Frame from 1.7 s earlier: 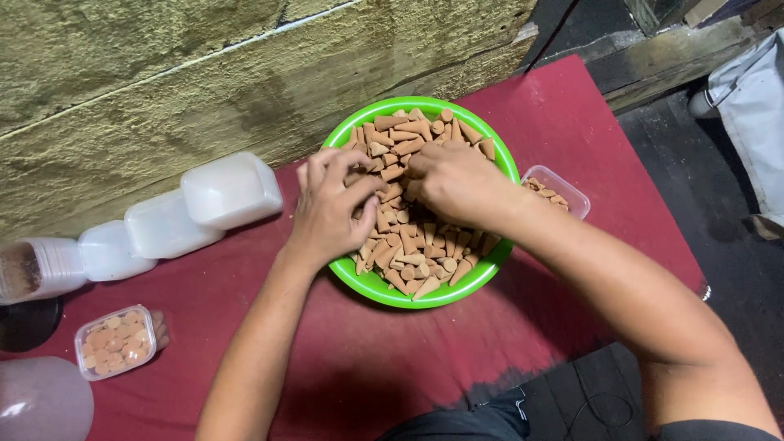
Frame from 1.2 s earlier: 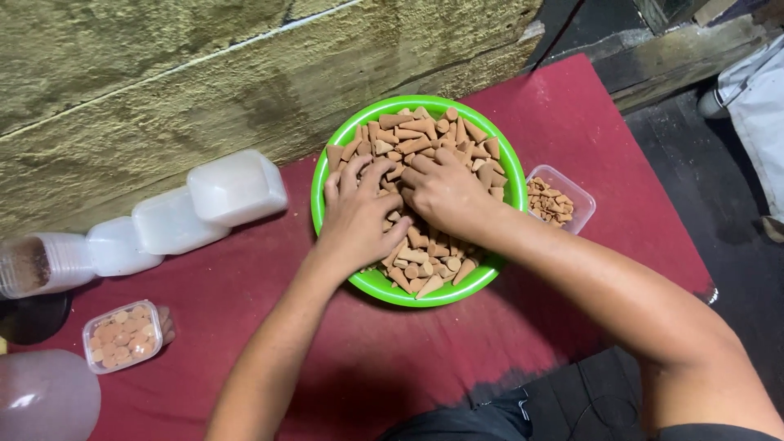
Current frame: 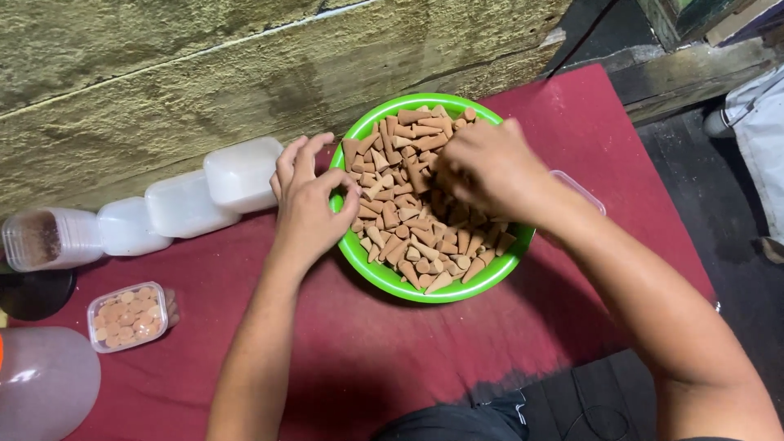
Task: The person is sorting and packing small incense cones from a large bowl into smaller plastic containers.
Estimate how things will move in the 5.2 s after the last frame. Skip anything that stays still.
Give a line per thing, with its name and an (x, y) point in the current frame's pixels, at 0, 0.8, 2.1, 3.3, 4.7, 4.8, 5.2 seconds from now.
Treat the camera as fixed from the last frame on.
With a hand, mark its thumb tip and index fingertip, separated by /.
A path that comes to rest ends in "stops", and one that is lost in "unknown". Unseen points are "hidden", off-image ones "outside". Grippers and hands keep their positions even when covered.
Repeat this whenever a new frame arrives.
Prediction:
green bowl of incense cones: (432, 197) (432, 197) (432, 197) (422, 220) (382, 270) stops
small brown incense cone: hidden hidden hidden (493, 118) (469, 132) (467, 133) hidden
left hand: (353, 193)/(350, 194) (412, 193)/(408, 184) (349, 194)/(366, 176) (320, 210)/(318, 187) (282, 276)/(294, 259) stops
right hand: (450, 184)/(455, 170) (482, 157)/(480, 154) (422, 189)/(429, 200) (520, 215)/(525, 174) (481, 119)/(482, 113) (464, 134)/(463, 123) (411, 248)/(409, 232)

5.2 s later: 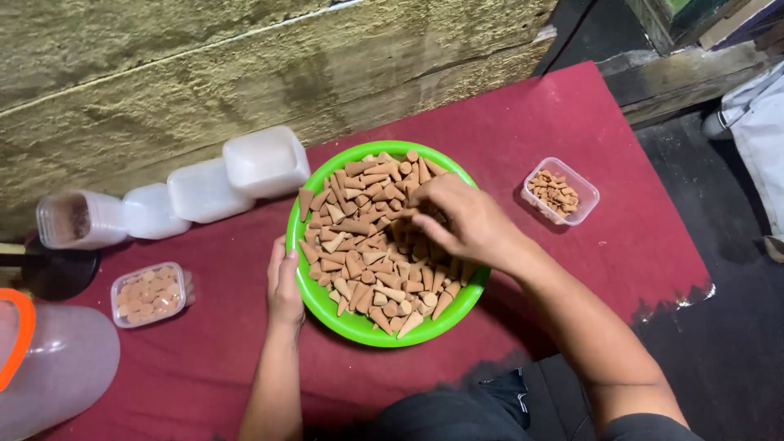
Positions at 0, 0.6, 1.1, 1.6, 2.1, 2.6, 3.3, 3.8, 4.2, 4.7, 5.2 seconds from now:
green bowl of incense cones: (388, 243) (387, 240) (402, 222) (426, 183) (427, 182) (426, 182) (429, 179) (440, 179) stops
clear rectangular plastic container: (263, 159) (263, 159) (263, 159) (263, 159) (263, 159) (263, 159) (263, 159) (263, 159) (263, 159) (266, 157) (248, 147)
left hand: (291, 252)/(305, 239) (290, 248)/(305, 236) (297, 226)/(309, 208) (331, 180)/(340, 170) (333, 178)/(338, 166) (335, 182)/(341, 170) (335, 180)/(356, 186) (298, 239)/(311, 229) (229, 201)/(208, 168) (271, 182)/(231, 131) (254, 204)/(186, 133)
right hand: (412, 219)/(410, 204) (468, 208)/(473, 178) (487, 188)/(482, 161) (507, 153)/(508, 142) (403, 166)/(392, 139) (439, 219)/(418, 202) (467, 189)/(455, 179) (453, 174)/(438, 165) (321, 168)/(311, 158) (293, 174)/(292, 173) (287, 169)/(277, 168)

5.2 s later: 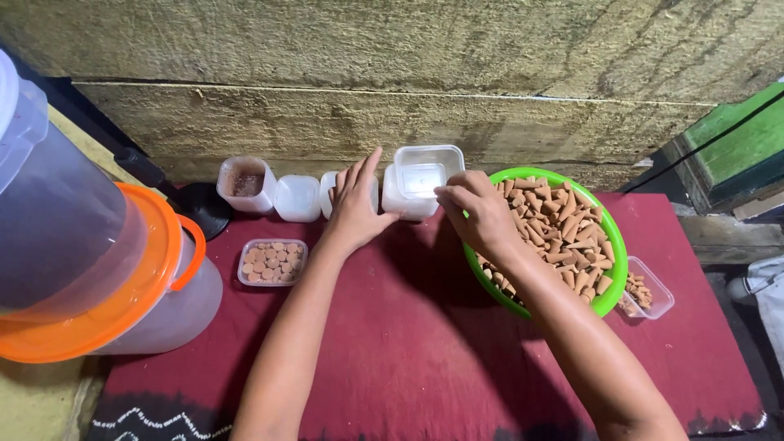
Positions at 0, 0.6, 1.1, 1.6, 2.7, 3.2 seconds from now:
clear rectangular plastic container: (429, 172) (432, 296) (427, 312) (406, 259) (401, 278) (404, 277)
left hand: (400, 217)/(377, 148) (398, 325)/(416, 269) (360, 275)/(404, 252) (378, 251)/(395, 249) (371, 245)/(406, 233) (387, 246)/(411, 241)
right hand: (443, 197)/(438, 194) (447, 316)/(476, 257) (442, 321)/(444, 274) (424, 302)/(412, 275) (415, 322)/(392, 295) (413, 297)/(405, 272)

